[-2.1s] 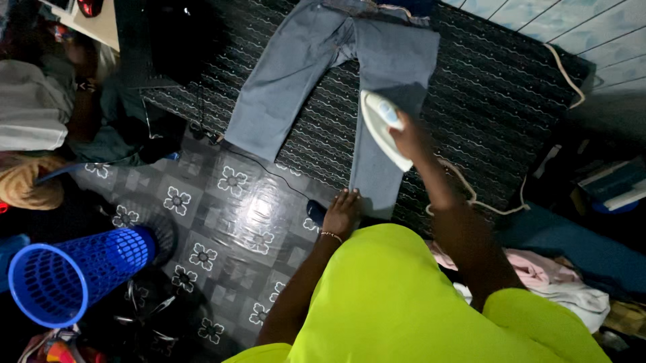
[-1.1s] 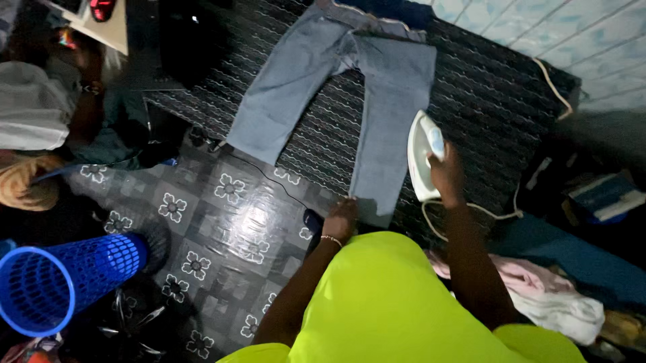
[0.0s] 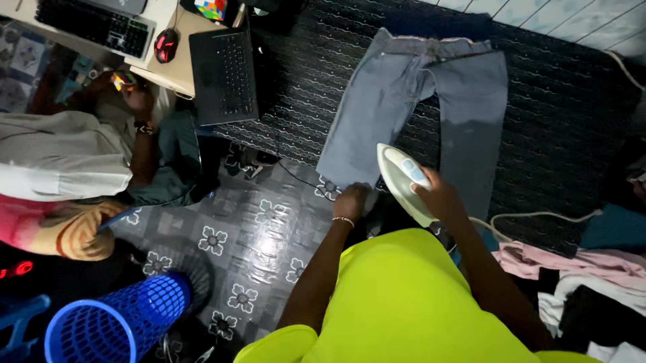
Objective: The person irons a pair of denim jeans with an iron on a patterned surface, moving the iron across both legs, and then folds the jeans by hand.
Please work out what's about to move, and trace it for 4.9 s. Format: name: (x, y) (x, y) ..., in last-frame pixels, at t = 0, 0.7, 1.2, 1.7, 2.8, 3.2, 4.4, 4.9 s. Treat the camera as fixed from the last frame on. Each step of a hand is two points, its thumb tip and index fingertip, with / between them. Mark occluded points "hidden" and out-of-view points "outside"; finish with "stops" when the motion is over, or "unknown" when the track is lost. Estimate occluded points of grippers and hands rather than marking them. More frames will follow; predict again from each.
white electric iron: (406, 184) (380, 143) (401, 161) (405, 164) (459, 154) (452, 156) (430, 154) (436, 159)
blue denim jeans: (416, 89) (424, 103) (424, 104) (426, 103) (447, 90) (444, 98) (429, 80) (425, 84)
left hand: (362, 195)/(361, 191) (340, 181)/(332, 164) (338, 179)/(332, 162) (341, 167)/(332, 155) (387, 80)/(384, 71) (418, 85)/(411, 86) (378, 122)/(378, 104) (367, 104)/(368, 95)
right hand: (415, 187)/(422, 168) (386, 149)/(393, 129) (407, 171)/(413, 152) (411, 173)/(416, 152) (466, 165)/(476, 153) (459, 168)/(466, 155) (439, 164)/(444, 149) (442, 170)/(449, 155)

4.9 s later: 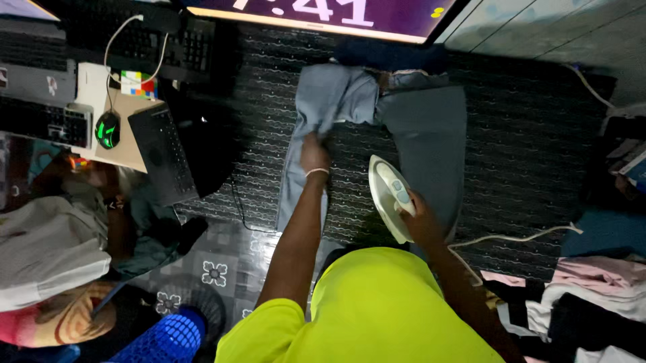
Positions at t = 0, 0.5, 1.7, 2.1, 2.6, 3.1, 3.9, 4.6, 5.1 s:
white electric iron: (391, 198) (394, 195) (397, 198) (398, 200) (325, 204) (314, 167) (312, 190) (327, 122) (314, 186)
blue denim jeans: (371, 111) (376, 111) (371, 110) (366, 110) (362, 109) (356, 106) (355, 104) (364, 92) (358, 100)
left hand: (317, 143)/(316, 133) (345, 135)/(338, 127) (346, 132)/(330, 118) (349, 175)/(345, 152) (304, 221)/(281, 207) (304, 214)/(280, 202) stops
right hand: (398, 209)/(404, 190) (401, 205)/(409, 189) (404, 208)/(411, 191) (404, 207)/(412, 191) (336, 214)/(331, 191) (315, 168)/(316, 147) (312, 190)/(310, 170) (328, 118)/(332, 105) (318, 189)/(318, 170)

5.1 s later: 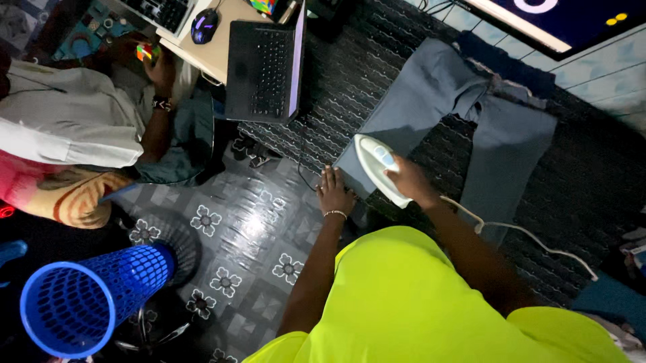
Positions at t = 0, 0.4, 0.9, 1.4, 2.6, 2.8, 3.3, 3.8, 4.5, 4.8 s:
white electric iron: (381, 167) (379, 166) (371, 195) (364, 188) (399, 152) (389, 163) (401, 136) (390, 157) (395, 162) (376, 179)
blue denim jeans: (459, 106) (461, 107) (461, 104) (462, 99) (462, 103) (463, 103) (467, 99) (462, 110) (457, 120) (452, 125)
left hand: (351, 191)/(335, 167) (344, 192)/(334, 172) (345, 195)/(333, 174) (347, 197)/(336, 175) (361, 187)/(357, 166) (368, 196)/(359, 167) (352, 187)/(354, 171) (339, 212)/(339, 195) (304, 239)/(312, 227) (295, 249)/(301, 239)
right hand: (385, 172)/(390, 155) (382, 168)/(389, 150) (376, 200)/(378, 180) (372, 195)/(373, 173) (401, 155)/(409, 140) (391, 167)/(397, 151) (402, 137)/(409, 121) (391, 159)/(399, 143) (396, 164)/(404, 144) (379, 181)/(382, 160)

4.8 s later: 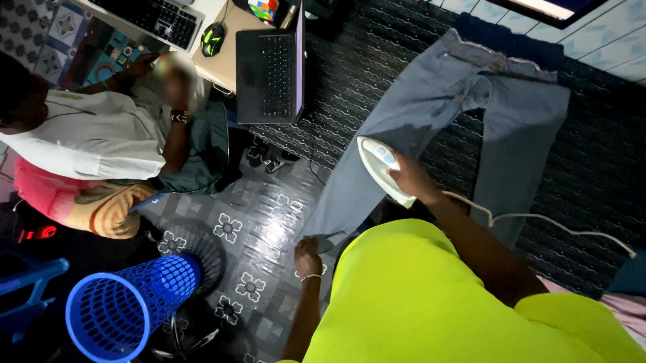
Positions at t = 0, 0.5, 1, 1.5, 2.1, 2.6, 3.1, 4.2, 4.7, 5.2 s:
white electric iron: (385, 169) (415, 167) (410, 192) (500, 205) (643, 280) (626, 301) (622, 308) (602, 297) stops
blue denim jeans: (454, 109) (457, 121) (451, 123) (465, 109) (486, 109) (476, 103) (473, 110) (470, 117) (490, 146) (453, 156)
left hand: (312, 246)/(316, 235) (291, 248)/(294, 236) (298, 250)/(302, 241) (332, 236)/(337, 229) (382, 235)/(383, 225) (397, 226)/(390, 219) (397, 227)/(388, 218) (401, 239)/(399, 236) (436, 235)/(431, 240) (439, 220)/(444, 215)
right hand: (387, 171)/(388, 150) (417, 169)/(430, 153) (411, 192)/(424, 175) (501, 219)/(516, 214) (608, 288)/(636, 292) (589, 295)/(594, 294) (586, 297)/(609, 301) (536, 213)/(548, 206) (501, 186)/(503, 166) (462, 241)/(449, 232)

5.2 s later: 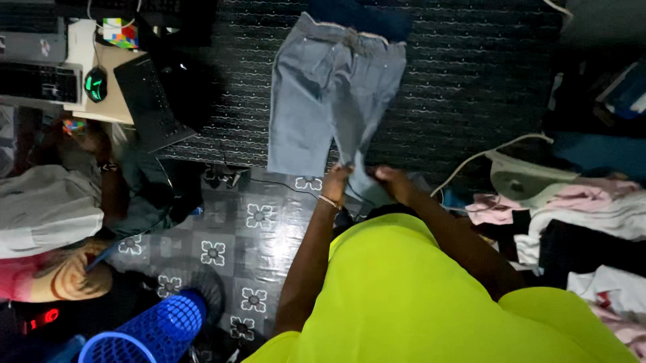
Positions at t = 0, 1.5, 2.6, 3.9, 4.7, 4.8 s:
blue denim jeans: (338, 106) (322, 280) (344, 360) (291, 359) (296, 343) (295, 342)
left hand: (350, 168)/(356, 163) (309, 245)/(324, 243) (337, 352)/(336, 348) outside outside outside
right hand: (373, 179)/(365, 176) (333, 328)/(330, 317) outside (296, 323)/(292, 310) stops

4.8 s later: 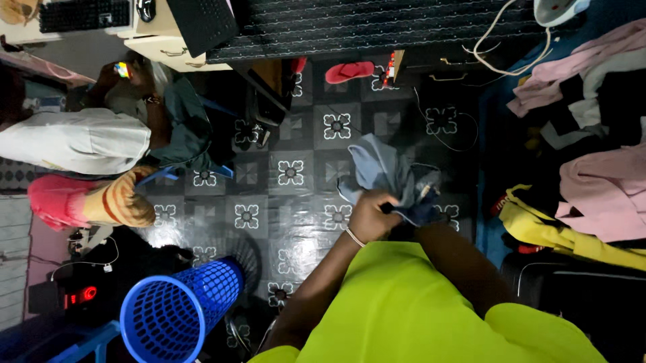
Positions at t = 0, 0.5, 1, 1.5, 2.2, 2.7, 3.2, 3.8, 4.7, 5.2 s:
blue denim jeans: (394, 182) (433, 190) (438, 178) (450, 171) (452, 181) (455, 185) (453, 187) (397, 197) (401, 173) (401, 159)
left hand: (398, 216)/(395, 206) (436, 242)/(442, 231) (428, 176)/(406, 138) (453, 218)/(487, 190) (435, 159)/(425, 165) (446, 177)/(441, 191) (448, 210)/(439, 218) (369, 193)/(368, 180) (304, 200)/(296, 200) (313, 169)/(316, 179)
right hand: (380, 186)/(374, 175) (391, 161)/(386, 150) (405, 171)/(399, 160) (398, 155)/(392, 144) (430, 195)/(423, 186) (430, 196)/(424, 187) (428, 195)/(422, 185) (372, 221)/(364, 215) (472, 177)/(466, 168) (508, 141)/(514, 126)

